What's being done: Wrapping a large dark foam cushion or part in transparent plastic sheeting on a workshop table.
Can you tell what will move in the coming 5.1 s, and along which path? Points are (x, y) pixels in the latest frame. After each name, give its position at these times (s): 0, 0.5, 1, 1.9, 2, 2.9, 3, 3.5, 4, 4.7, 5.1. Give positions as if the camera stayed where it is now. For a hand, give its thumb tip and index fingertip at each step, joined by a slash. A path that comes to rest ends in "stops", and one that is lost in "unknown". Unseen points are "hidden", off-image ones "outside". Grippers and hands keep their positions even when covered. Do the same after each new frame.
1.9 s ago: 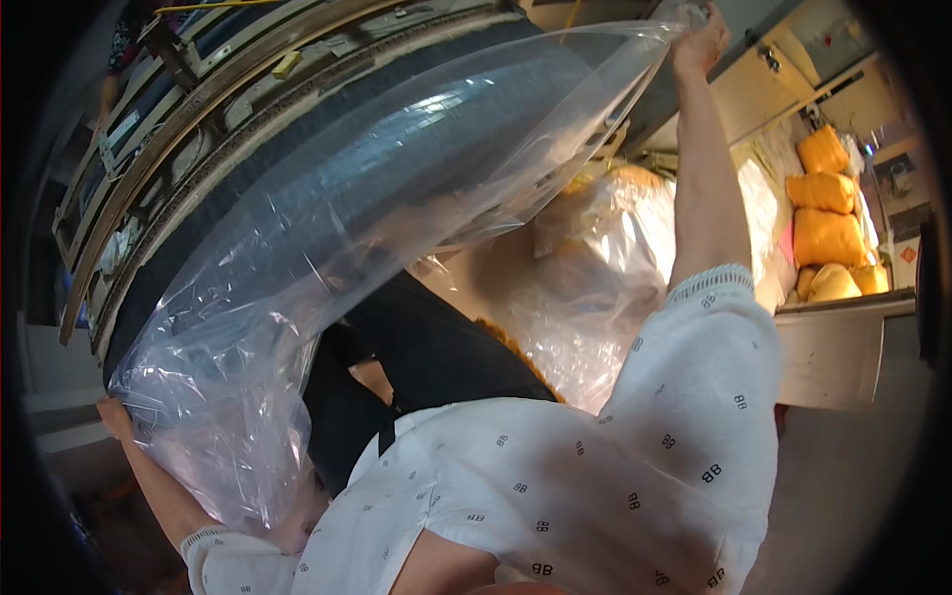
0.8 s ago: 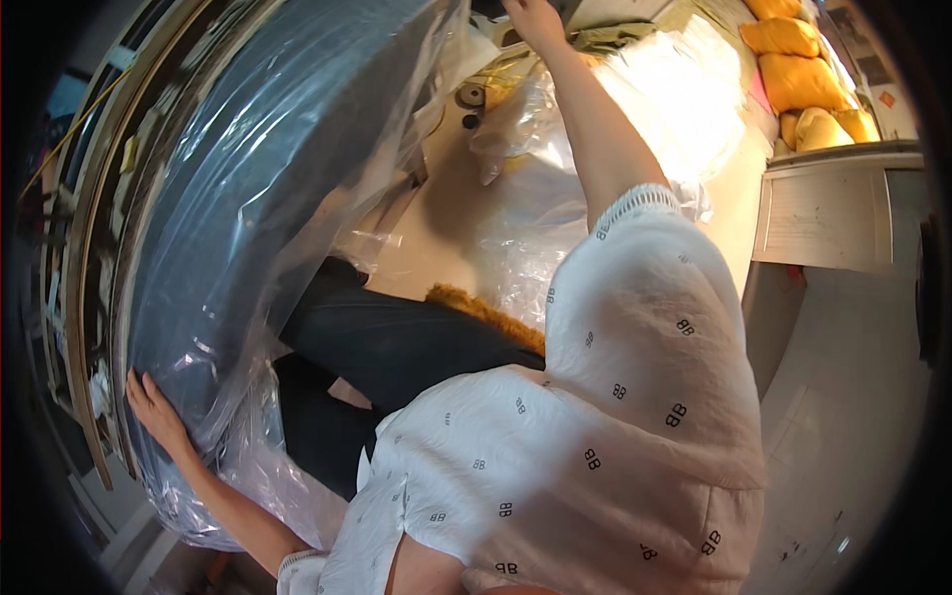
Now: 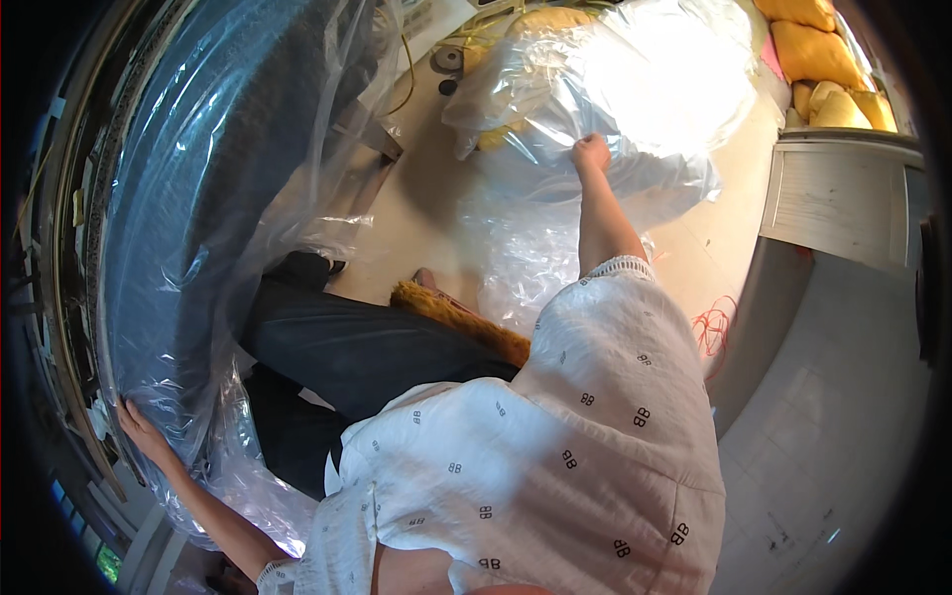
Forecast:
large clear plastic sheet: (565, 171) (623, 200) (618, 279) (301, 456) (279, 481) (241, 479) (238, 475) (230, 457) (212, 471) (242, 478) (242, 474)
left hand: (128, 405)/(117, 397) (127, 403)/(113, 394) (151, 391)/(127, 368) (203, 433)/(192, 442) (172, 432)/(167, 447) (168, 519)/(165, 509) (126, 448)/(131, 440) (110, 448)/(107, 438) (106, 502)/(102, 490) (175, 511)/(176, 510) (169, 506)/(170, 506)
right hand: (582, 144)/(584, 143) (744, 252)/(744, 263) (620, 154)/(605, 149) (276, 430)/(228, 378) (273, 559)/(247, 506) (209, 462)/(181, 472) (212, 466)/(184, 476) (198, 477)/(171, 485) (139, 454)/(100, 435) (131, 346)/(143, 327) (135, 358)/(142, 340)

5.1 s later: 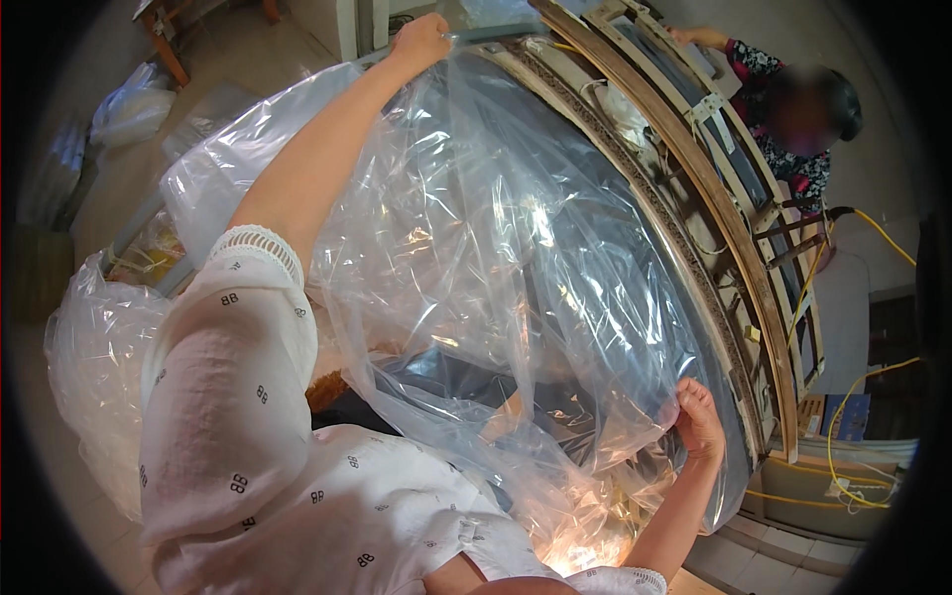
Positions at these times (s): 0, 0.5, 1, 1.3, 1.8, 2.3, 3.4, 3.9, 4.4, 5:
large clear plastic sheet: (469, 297) (467, 337) (558, 435) (590, 424) (561, 399) (558, 417) (535, 323) (531, 317) (615, 384) (576, 412)
left hand: (446, 39)/(441, 39) (450, 34)/(444, 27) (433, 33)/(435, 22) (402, 17)/(398, 9) outside (235, 30)/(243, 26) (542, 66)/(535, 58) (505, 50)/(510, 52) (492, 39)/(484, 35) (597, 213)/(596, 201)
right hand: (682, 394)/(679, 398) (580, 487)/(575, 482) (678, 556)/(680, 555) (766, 503)/(773, 504) (700, 456)/(719, 441) (725, 426)/(728, 422) (761, 450)/(760, 454) (768, 458)/(767, 451) (754, 472)/(757, 478) (720, 471)/(733, 473)

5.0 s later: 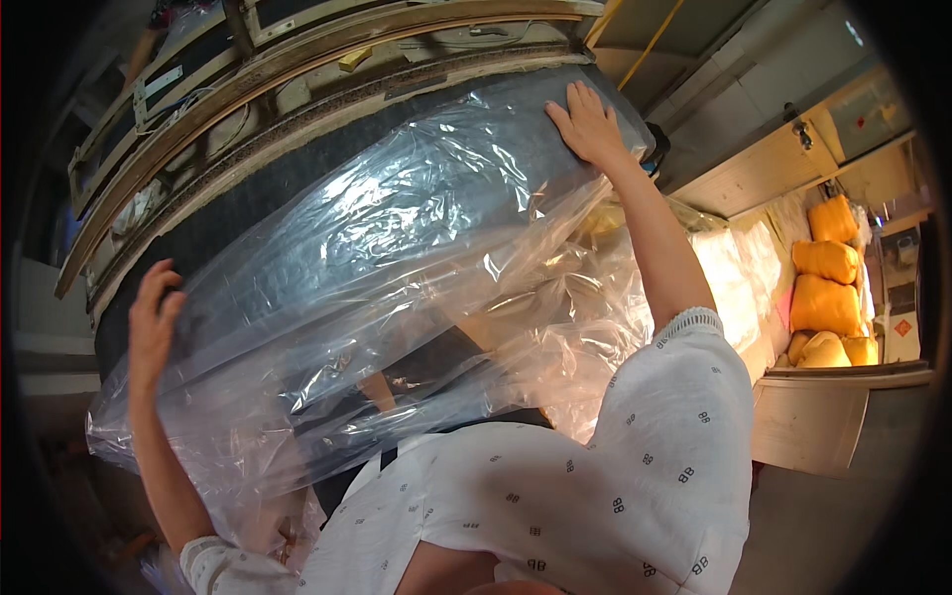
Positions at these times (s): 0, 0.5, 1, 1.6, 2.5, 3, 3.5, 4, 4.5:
large clear plastic sheet: (402, 290) (404, 306) (373, 309) (340, 303) (309, 321) (326, 312) (252, 391) (188, 399) (245, 414)
left hand: (163, 292)/(161, 283) (167, 438)/(160, 437) (134, 427)/(139, 420) (119, 250)/(120, 253) (112, 276)/(109, 279) (127, 455)/(109, 468) (215, 475)/(212, 465) (245, 542)/(243, 546) (434, 500)/(442, 489)
right hand: (553, 109)/(573, 87) (513, 110)/(514, 78) (524, 39)/(523, 37) (518, 45)/(525, 45) (519, 62)/(531, 65) (686, 83)/(699, 76) (338, 473)/(284, 449) outside (210, 395)/(194, 377)

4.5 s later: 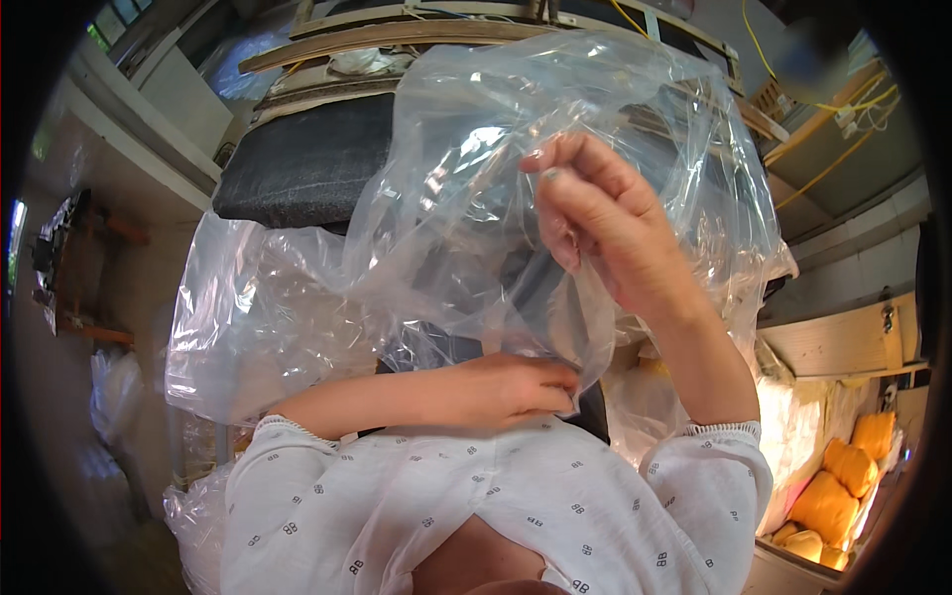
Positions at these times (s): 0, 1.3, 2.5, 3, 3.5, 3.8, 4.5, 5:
large clear plastic sheet: (498, 238) (395, 254) (565, 350) (639, 297) (541, 262) (464, 267) (399, 259) (404, 248)
left hand: (548, 422)/(563, 415) (347, 140)/(327, 113) (231, 123)/(226, 120) (203, 157)/(197, 157) (224, 152)/(215, 152) (252, 127)/(257, 126) (228, 131)/(228, 130) (257, 112)/(260, 112)
right hand: (570, 184)/(535, 171) (625, 165)/(641, 131) (734, 528)/(746, 516) (872, 247)/(889, 230) (772, 214)/(772, 207) (756, 147)/(757, 138) (403, 341)/(398, 336) (523, 300)/(523, 263)

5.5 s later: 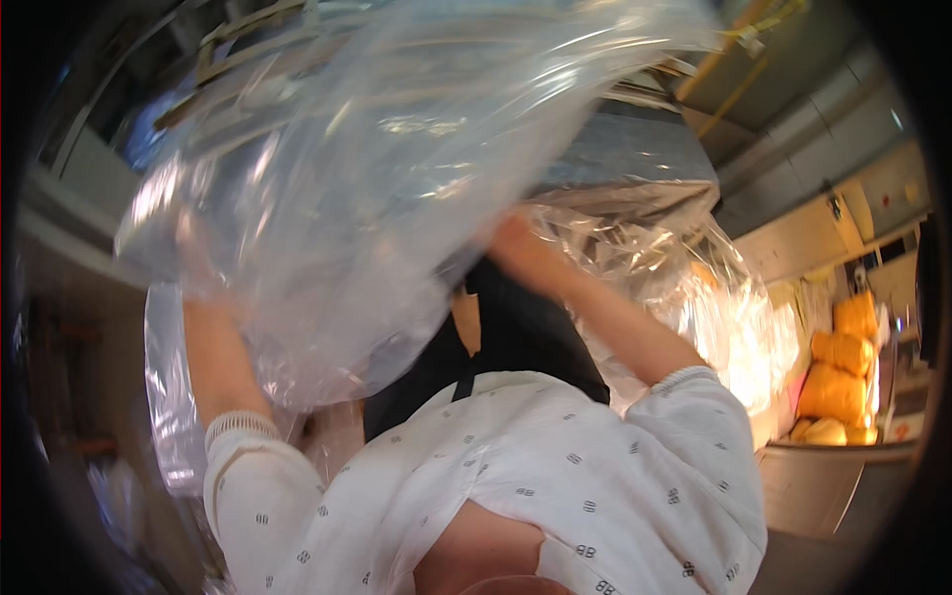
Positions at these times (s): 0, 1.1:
large clear plastic sheet: (402, 201) (509, 253)
left hand: (174, 185)/(167, 183) (153, 230)/(148, 229)
right hand: (524, 203)/(509, 203) (681, 154)/(690, 141)

